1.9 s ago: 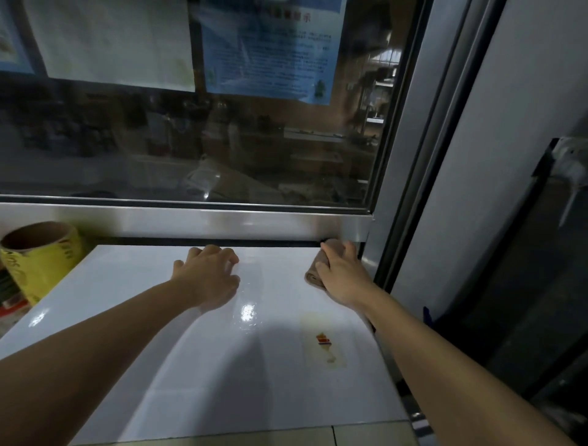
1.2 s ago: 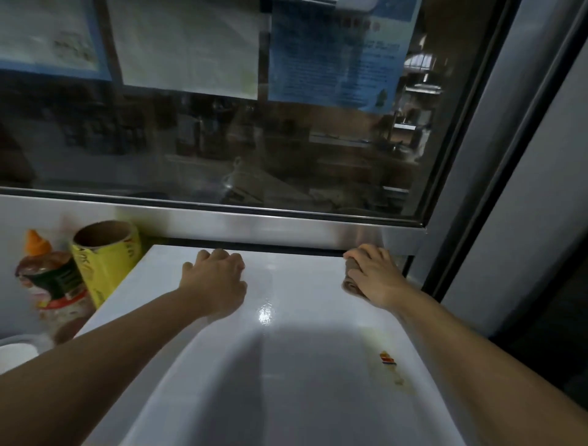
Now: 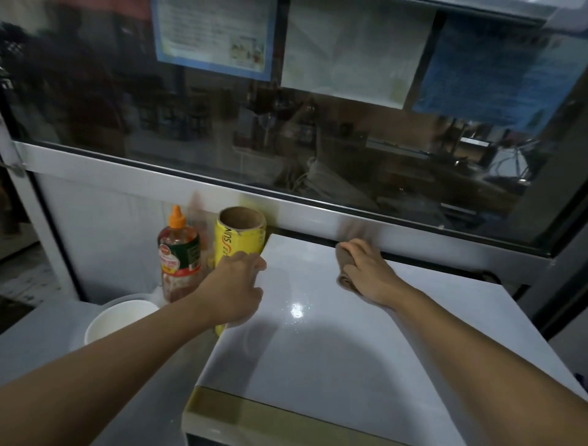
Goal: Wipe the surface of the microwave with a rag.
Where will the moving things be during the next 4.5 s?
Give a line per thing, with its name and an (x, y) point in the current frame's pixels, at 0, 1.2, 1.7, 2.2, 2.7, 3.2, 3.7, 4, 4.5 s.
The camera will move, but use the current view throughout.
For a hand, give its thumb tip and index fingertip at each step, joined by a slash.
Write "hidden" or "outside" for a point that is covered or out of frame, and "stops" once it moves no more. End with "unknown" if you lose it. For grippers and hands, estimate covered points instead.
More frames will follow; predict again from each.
brown cleaning rag: (345, 267) (261, 315) (255, 319) (332, 324) (412, 345) (503, 360) (565, 402) (554, 389) outside
left hand: (261, 285)/(268, 259) (238, 325)/(223, 275) (235, 326)/(218, 285) (264, 326)/(273, 292) (334, 334)/(342, 312) (411, 360)/(403, 334) (425, 382)/(416, 356) (429, 400)/(423, 377) (391, 402)/(383, 371)
right hand: (345, 262)/(338, 244) (267, 315)/(238, 297) (261, 316)/(234, 303) (337, 321)/(313, 294) (424, 343)/(395, 317) (510, 359)/(485, 326) (575, 407)/(545, 361) (562, 392)/(535, 345) outside

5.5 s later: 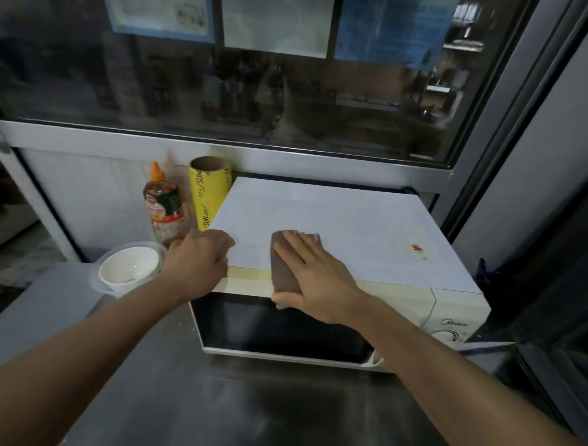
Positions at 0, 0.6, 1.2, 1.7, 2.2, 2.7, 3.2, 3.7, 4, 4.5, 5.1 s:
brown cleaning rag: (286, 267) (269, 262) (184, 277) (251, 272) (264, 275) (401, 294) (479, 313) (424, 301) (415, 325) (410, 324) (379, 370)
left hand: (222, 253)/(233, 239) (200, 252)/(207, 233) (148, 269)/(155, 245) (164, 287)/(181, 249) (187, 291)/(199, 255) (315, 316)/(341, 282) (346, 327)/(367, 291) (345, 330)/(369, 289) (344, 326)/(371, 286) (338, 330)/(369, 288) (338, 327)/(368, 287)
right hand: (269, 293)/(274, 235) (250, 302)/(256, 232) (168, 289)/(174, 274) (267, 314)/(229, 283) (282, 311)/(243, 286) (413, 335)/(387, 300) (470, 347)/(471, 312) (378, 321)/(412, 290) (370, 335)/(407, 315) (384, 335)/(414, 307) (359, 368)/(396, 358)

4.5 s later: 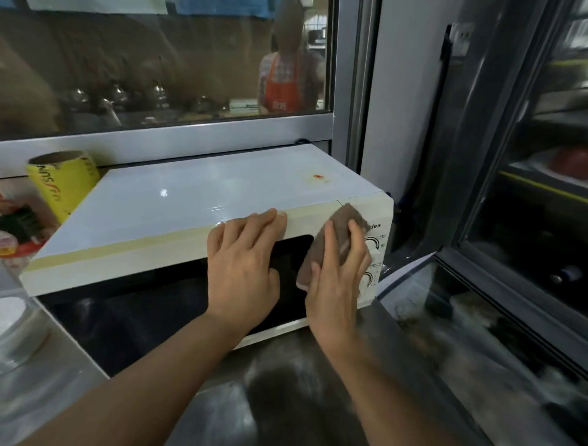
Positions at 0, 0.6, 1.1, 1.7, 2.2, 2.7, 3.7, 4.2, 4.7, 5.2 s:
brown cleaning rag: (333, 243) (326, 312) (357, 251) (376, 256) (357, 271) (360, 280) (339, 314) (345, 296) (355, 319) (298, 339)
left hand: (261, 275)/(279, 218) (261, 274)/(277, 218) (260, 277)/(277, 223) (263, 266)/(278, 217) (264, 271)/(279, 221) (265, 265)/(278, 218) (268, 267)/(277, 220) (266, 264)/(277, 218) (266, 262)/(274, 217) (267, 269)/(275, 218)
right hand: (314, 268)/(329, 223) (308, 321)/(337, 292) (345, 270)/(361, 249) (382, 236)/(394, 233) (345, 286)/(349, 273) (367, 276)/(369, 269) (349, 293)/(350, 292) (346, 295)/(355, 283) (367, 307)/(375, 305) (320, 322)/(322, 325)

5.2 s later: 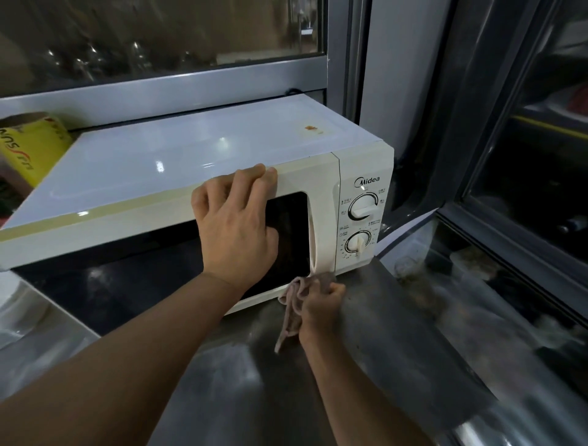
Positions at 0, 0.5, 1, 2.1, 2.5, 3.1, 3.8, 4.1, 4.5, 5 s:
brown cleaning rag: (298, 299) (323, 292) (294, 292) (262, 306) (222, 316) (99, 363) (36, 271) (112, 316) (122, 345) (107, 333)
left hand: (259, 230)/(264, 174) (227, 249)/(244, 175) (135, 277)/(143, 202) (90, 279)/(100, 208) (20, 297)/(37, 227) outside/(27, 230) outside outside/(5, 228) outside/(3, 231) outside/(16, 231)
right hand: (319, 282)/(321, 285) (338, 271)/(336, 272) (306, 275)/(312, 271) (279, 288)/(295, 290) (240, 304)/(247, 302) (120, 340)/(129, 337) (30, 281)/(16, 281) (93, 332)/(104, 324) (118, 358)/(119, 347) (103, 346)/(106, 331)

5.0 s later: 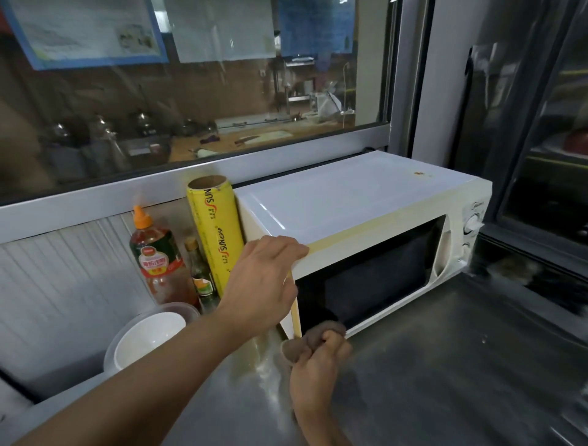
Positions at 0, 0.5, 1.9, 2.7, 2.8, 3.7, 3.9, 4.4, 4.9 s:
brown cleaning rag: (312, 339) (392, 294) (320, 283) (413, 263) (385, 277) (413, 285) (383, 307) (301, 356) (319, 379)
left hand: (284, 282)/(304, 252) (313, 251)/(317, 248) (295, 270)/(311, 242) (306, 267)/(310, 250) (306, 270)/(310, 251) (300, 263)/(309, 249) (302, 263)/(311, 248) (294, 286)/(310, 245) (253, 311)/(266, 252)
right hand: (309, 351)/(316, 336) (396, 304)/(393, 291) (313, 301)/(314, 287) (411, 271)/(414, 257) (382, 290)/(386, 273) (405, 297)/(412, 288) (375, 319)/(379, 310) (306, 369)/(306, 354) (328, 362)/(326, 358)

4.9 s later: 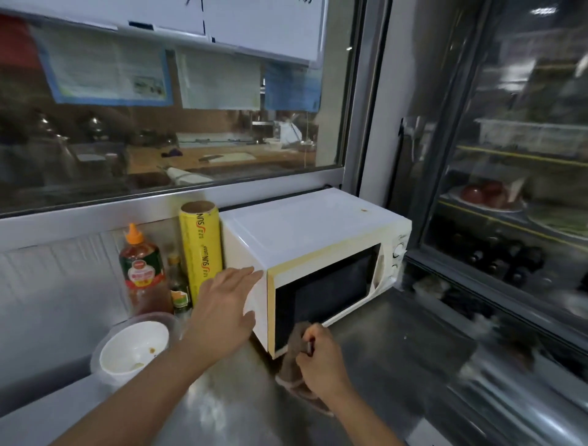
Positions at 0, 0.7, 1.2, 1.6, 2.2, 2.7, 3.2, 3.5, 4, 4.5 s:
brown cleaning rag: (296, 360) (353, 346) (275, 334) (182, 321) (202, 275) (226, 284) (260, 273) (264, 271) (251, 254) (243, 252)
left hand: (252, 309)/(262, 266) (245, 347)/(251, 288) (144, 344)/(156, 294) (48, 351)/(75, 291) (121, 275)/(143, 234) (173, 256)/(194, 229) (214, 236)/(233, 221) (221, 238)/(242, 225) (215, 241)/(236, 222) (210, 241)/(239, 218)
right hand: (302, 348)/(302, 344) (362, 336)/(362, 330) (288, 326)/(278, 315) (203, 321)/(192, 308) (218, 283)/(209, 267) (233, 310)/(219, 285) (257, 288)/(260, 270) (258, 296)/(249, 264) (244, 278)/(238, 245) (236, 273)/(232, 245)

